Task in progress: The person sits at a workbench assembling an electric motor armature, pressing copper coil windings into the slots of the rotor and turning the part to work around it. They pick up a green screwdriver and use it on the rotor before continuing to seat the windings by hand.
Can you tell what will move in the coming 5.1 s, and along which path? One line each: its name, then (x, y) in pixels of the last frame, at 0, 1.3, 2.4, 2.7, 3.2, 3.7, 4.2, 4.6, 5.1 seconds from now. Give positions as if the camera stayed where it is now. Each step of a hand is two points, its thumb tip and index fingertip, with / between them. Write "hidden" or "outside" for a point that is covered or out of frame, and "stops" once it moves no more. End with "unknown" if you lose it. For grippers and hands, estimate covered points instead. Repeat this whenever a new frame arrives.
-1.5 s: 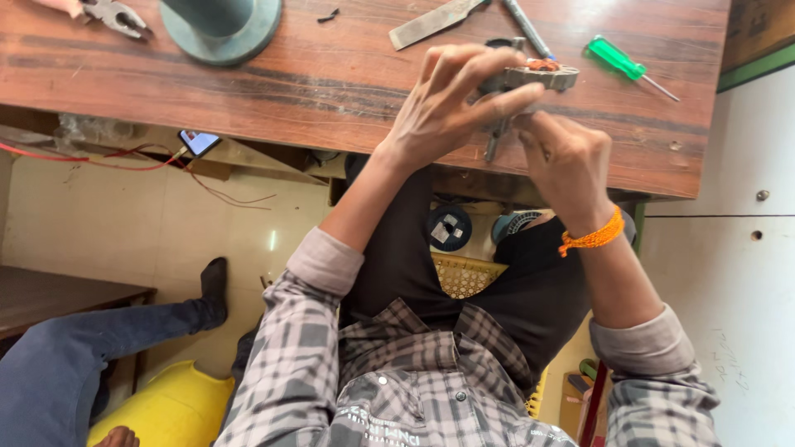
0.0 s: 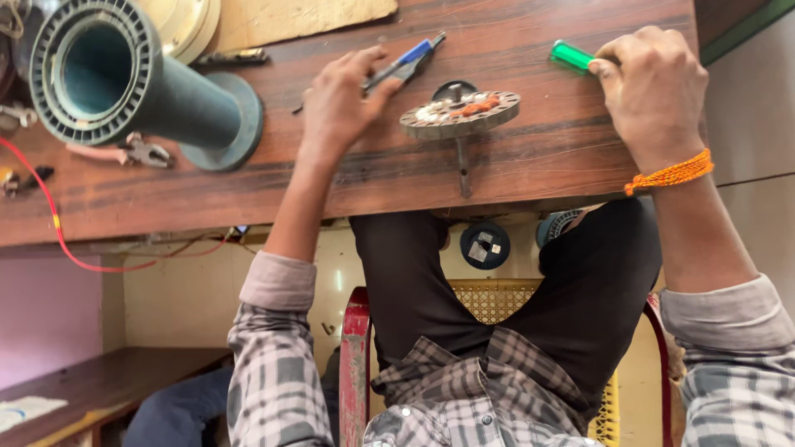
slotted motor rotor with copper windings: (460, 114) (460, 114) (450, 112) (461, 109) (468, 112) (474, 108) (475, 112) (484, 117) (480, 117)
green screwdriver: (584, 60) (284, 115) (298, 95) stops
blue and white pen: (397, 65) (271, 108) stops
flat metal blade: (407, 70) (282, 113) stops
left hand: (393, 85)/(379, 57) (375, 108)/(374, 86) (477, 136)/(469, 133) (480, 129)/(474, 123) (481, 140)/(467, 84) (473, 140)/(475, 100) (471, 135)/(464, 93) (464, 143)/(473, 103) (469, 137)/(474, 97)
right hand: (599, 68)/(605, 66) (530, 134)/(532, 136) (475, 98)/(474, 95) (482, 66)/(476, 64) (517, 60)/(520, 55) (504, 133)/(506, 125) (500, 142)/(495, 139) (511, 148)/(505, 147) (516, 152)/(508, 149)

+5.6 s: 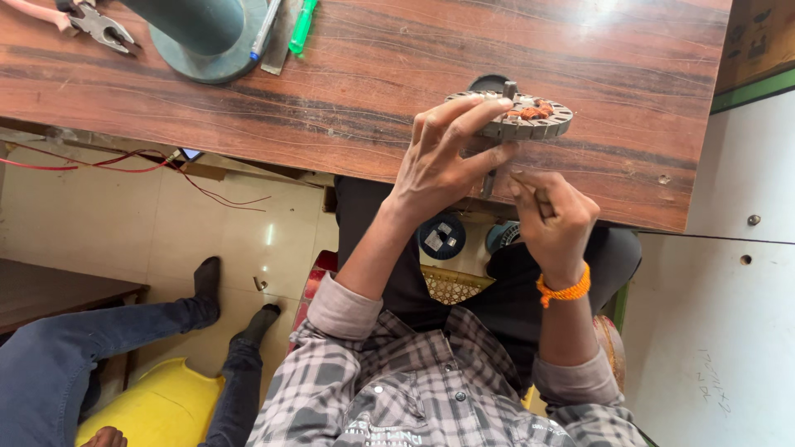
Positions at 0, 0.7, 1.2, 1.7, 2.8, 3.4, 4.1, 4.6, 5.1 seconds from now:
slotted motor rotor with copper windings: (515, 118) (498, 111) (527, 118) (527, 117) (507, 113) (517, 115) (521, 112) (525, 119) (531, 119)
left hand: (505, 161)/(516, 147) (507, 136)/(487, 144) (522, 138)/(527, 104) (516, 139)/(523, 107) (508, 144)/(493, 145) (521, 151)/(505, 151) (519, 140)/(502, 141) (520, 137)/(533, 97) (522, 136)/(532, 103)
right hand: (515, 181)/(519, 177) (520, 97)/(526, 96) (567, 68)/(571, 61) (529, 160)/(524, 152) (531, 104)/(534, 102) (535, 89)/(533, 79) (550, 62)/(549, 55) (595, 90)/(600, 83) (546, 163)/(542, 156)

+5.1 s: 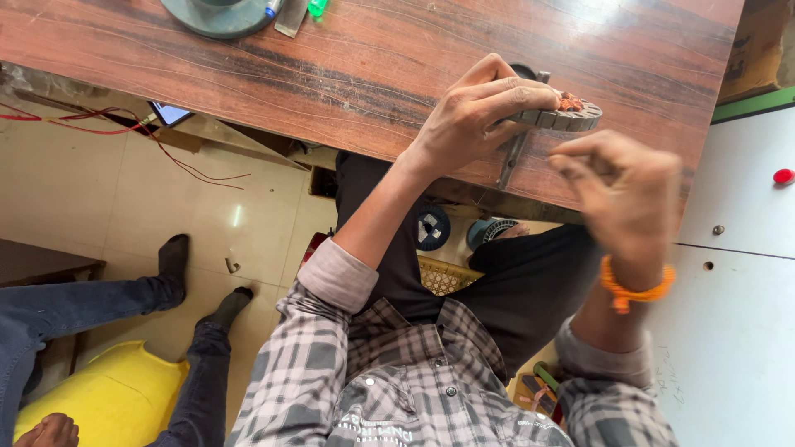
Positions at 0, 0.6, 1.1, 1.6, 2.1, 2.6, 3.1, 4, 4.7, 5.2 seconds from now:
slotted motor rotor with copper windings: (549, 113) (539, 108) (539, 105) (535, 103) (563, 116) (549, 115) (548, 111) (520, 100) (559, 117) (544, 115)
left hand: (537, 131)/(554, 97) (521, 151)/(536, 142) (535, 146)/(517, 142) (529, 129)/(508, 137) (542, 128)/(562, 103) (540, 133)/(550, 103) (524, 121)/(547, 94) (529, 140)/(513, 137) (546, 136)/(559, 96) (543, 135)/(559, 95)
right hand: (561, 158)/(557, 152) (537, 181)/(539, 173) (565, 169)/(571, 169) (561, 71)/(560, 66) (605, 56)/(613, 51) (581, 137)/(589, 139) (528, 160)/(527, 155) (544, 109)/(557, 109) (602, 61)/(614, 62) (566, 132)/(576, 126)

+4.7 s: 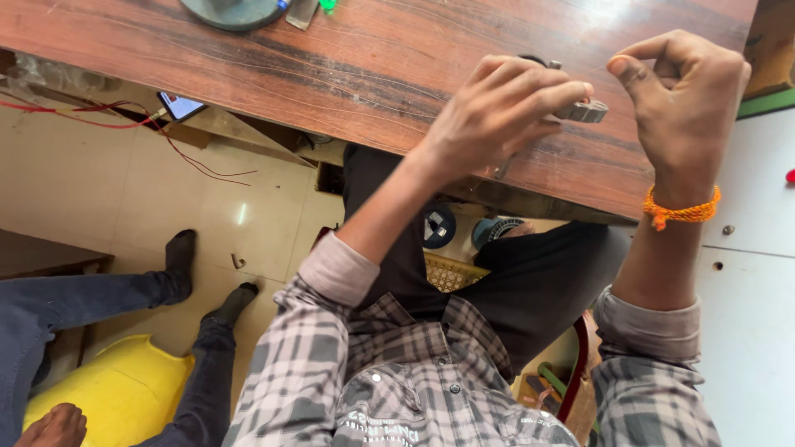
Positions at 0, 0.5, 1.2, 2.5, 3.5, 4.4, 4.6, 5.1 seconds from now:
slotted motor rotor with copper windings: (569, 109) (554, 108) (549, 105) (527, 88) (551, 106) (548, 97) (527, 90) (530, 90)
left hand: (555, 129)/(569, 88) (552, 127)/(570, 88) (542, 121)/(570, 89) (526, 121)/(520, 122) (544, 126)/(561, 82) (517, 140)/(515, 126) (524, 122)/(510, 115) (532, 122)/(515, 126)
right hand: (612, 54)/(625, 55) (577, 123)/(587, 117) (563, 134)/(563, 127) (558, 65)/(556, 60) (577, 129)/(583, 120) (551, 157)/(558, 156) (544, 114)/(563, 118) (548, 63)/(557, 63)

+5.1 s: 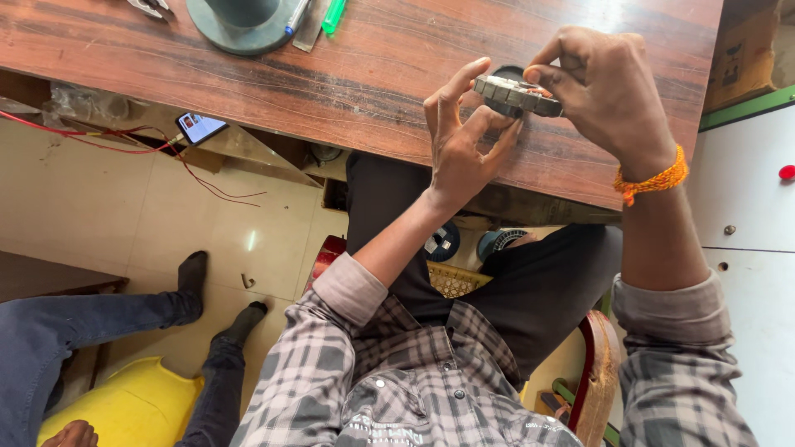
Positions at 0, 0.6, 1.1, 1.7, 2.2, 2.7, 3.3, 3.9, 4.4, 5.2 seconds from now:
slotted motor rotor with copper windings: (518, 96) (537, 100) (537, 103) (532, 99) (532, 97) (531, 104) (519, 95) (532, 105) (538, 102) (512, 98)
left hand: (523, 125)/(507, 130) (531, 125)/(525, 108) (531, 129)/(540, 75) (543, 116)/(556, 72) (520, 139)/(553, 103) (507, 141)/(510, 132) (521, 123)/(510, 123) (534, 126)/(542, 91) (519, 135)/(543, 112) (514, 135)/(514, 132)
right hand: (532, 70)/(541, 69) (563, 52)/(572, 50) (560, 133)/(562, 126) (532, 137)/(531, 134) (524, 146)/(520, 143) (534, 168)/(536, 150) (544, 76)/(546, 73) (577, 101)/(588, 96) (527, 146)/(528, 146) (535, 87)/(540, 82)

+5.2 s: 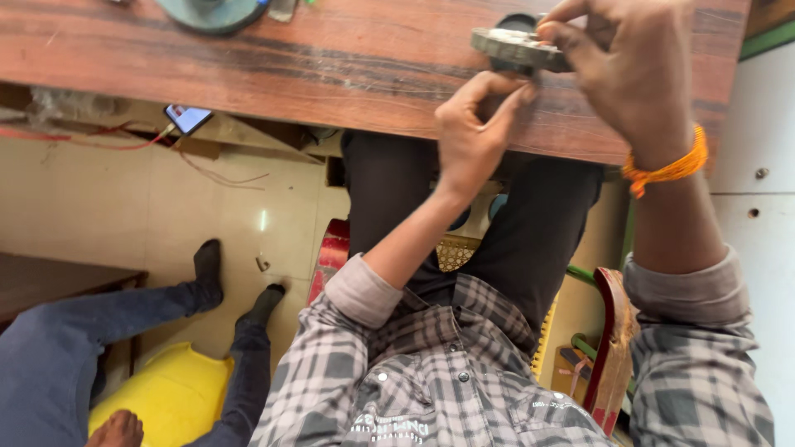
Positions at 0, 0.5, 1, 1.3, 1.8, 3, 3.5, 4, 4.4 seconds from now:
slotted motor rotor with copper windings: (524, 50) (539, 49) (552, 57) (556, 57) (555, 55) (551, 42) (551, 42) (551, 42) (555, 52)
green screwdriver: outside outside outside outside outside (357, 19) (493, 177) (637, 161) (644, 132)
left hand: (527, 92)/(526, 89) (524, 71)/(517, 66) (547, 78)/(567, 22) (535, 79)/(569, 41) (555, 75)/(573, 34) (373, 16)/outside (468, 182)/(503, 157) (554, 98)/(577, 18) (530, 80)/(548, 32)
right hand: (549, 34)/(555, 28) (606, 16)/(619, 8) (587, 69)/(594, 59) (565, 89)/(572, 82) (575, 101)/(554, 90) (583, 88)/(578, 77) (489, 185)/(500, 161) (582, 154)/(611, 138) (598, 113)/(626, 112)

